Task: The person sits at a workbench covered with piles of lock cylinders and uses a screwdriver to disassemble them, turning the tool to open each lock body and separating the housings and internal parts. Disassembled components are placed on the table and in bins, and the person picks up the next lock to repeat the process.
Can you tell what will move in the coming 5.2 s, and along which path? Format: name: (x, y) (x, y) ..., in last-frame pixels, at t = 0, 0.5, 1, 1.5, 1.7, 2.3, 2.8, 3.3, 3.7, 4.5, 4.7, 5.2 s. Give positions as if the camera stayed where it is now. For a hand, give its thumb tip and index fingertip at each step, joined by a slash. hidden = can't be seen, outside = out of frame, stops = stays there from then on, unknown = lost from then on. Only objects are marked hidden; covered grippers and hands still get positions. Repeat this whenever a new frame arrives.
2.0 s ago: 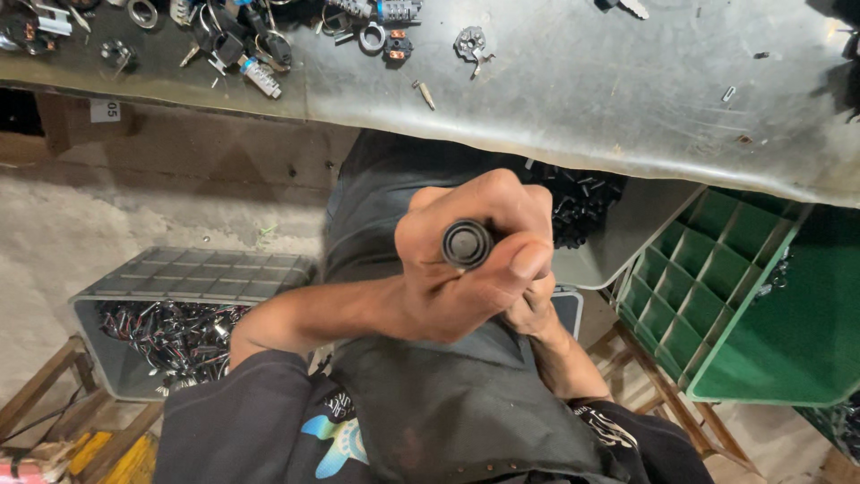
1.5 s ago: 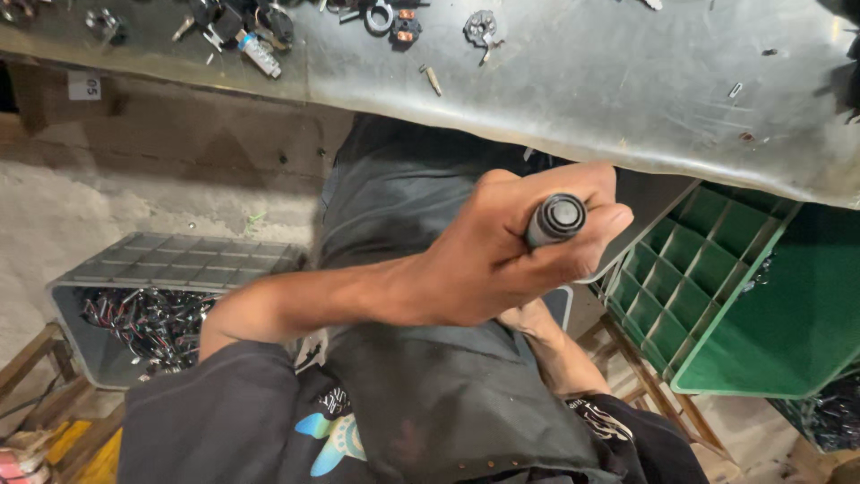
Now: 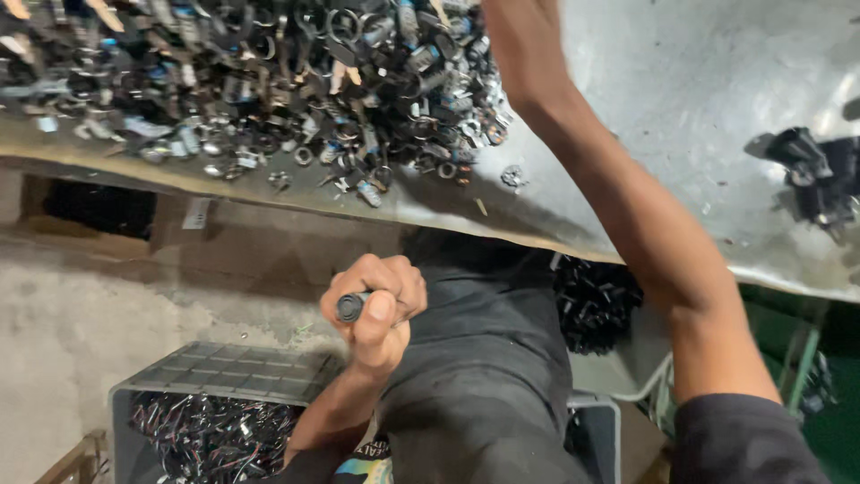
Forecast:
screwdriver with black and silver handle: (353, 308) (469, 305) (482, 318) (469, 301) (478, 301) (485, 295) (481, 298) (477, 301) (513, 306) (513, 308) (506, 307) (506, 306)
black lock housing: (793, 151) (793, 151) (793, 151) (829, 152) (773, 148) (700, 160) (602, 138) stops
black lock body with copper contacts: hidden hidden hidden hidden hidden hidden (691, 117) (764, 127) (618, 300) (574, 297) (618, 300) (774, 189)
black lock body with copper contacts: hidden hidden hidden hidden hidden (745, 154) (645, 139) stops
black lock body with key: hidden hidden hidden hidden hidden (779, 123) (661, 109) stops
left hand: (381, 298)/(383, 310) (509, 309)/(487, 320) (520, 317)/(495, 334) (507, 298)/(477, 316) (517, 299)/(485, 314) (523, 291)/(492, 309) (519, 293)/(490, 309) (515, 295)/(487, 312) (550, 298)/(557, 294) (555, 298)/(558, 286) (544, 297)/(546, 290) (546, 295)/(545, 288)

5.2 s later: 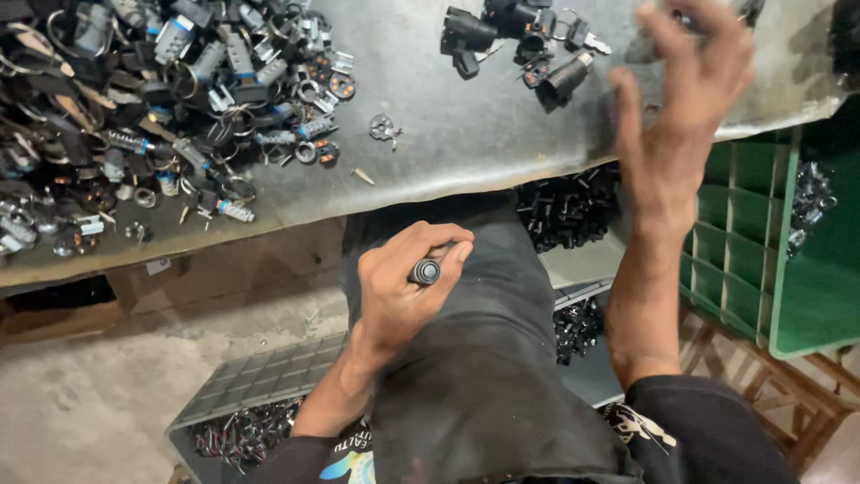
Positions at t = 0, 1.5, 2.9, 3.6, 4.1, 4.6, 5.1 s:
screwdriver with black and silver handle: (426, 272) (438, 269) (441, 261) (431, 268) (430, 267) (451, 264) (454, 268)
black lock body with copper contacts: (512, 15) (512, 15) (599, 158) (658, 64) (816, 15) hidden hidden
left hand: (465, 242)/(460, 237) (477, 243)/(472, 235) (480, 237)/(475, 229) (468, 243)/(468, 233) (465, 242)/(464, 234) (485, 243)/(483, 233) (490, 246)/(487, 237)
right hand: (605, 77)/(631, 26) (648, 21)/outside (609, 187)/(583, 126) (639, 68)/(653, 46) (788, 13)/outside outside (447, 73)/outside

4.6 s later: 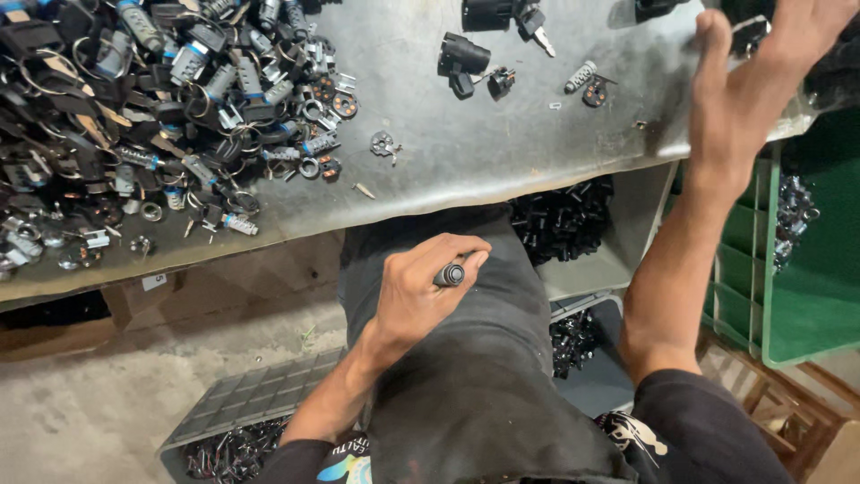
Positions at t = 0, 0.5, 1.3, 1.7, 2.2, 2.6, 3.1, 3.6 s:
screwdriver with black and silver handle: (450, 276) (453, 279) (426, 251) (385, 139) (447, 270) (452, 269) (448, 262) (451, 295)
key with black head: (466, 83) (466, 83) (466, 83) (475, 66) (509, 238) (506, 244) (496, 241) (485, 291)
black lock housing: (462, 56) (460, 58) (511, 218) (535, 230) (544, 227) (536, 235) (538, 230) (514, 269)
left hand: (483, 254)/(480, 245) (487, 258)/(485, 249) (461, 221)/(459, 210) (474, 86)/(468, 66) (486, 250)/(488, 226) (496, 256)/(489, 231) (494, 251)/(485, 235) (494, 287)/(471, 275)
right hand: (694, 19)/outside (445, 94)/(450, 14) (497, 232)/(503, 194) (547, 251)/(515, 211) (578, 208)/(571, 209) (558, 207)/(566, 215) (561, 212)/(555, 215) (550, 248)/(530, 265)

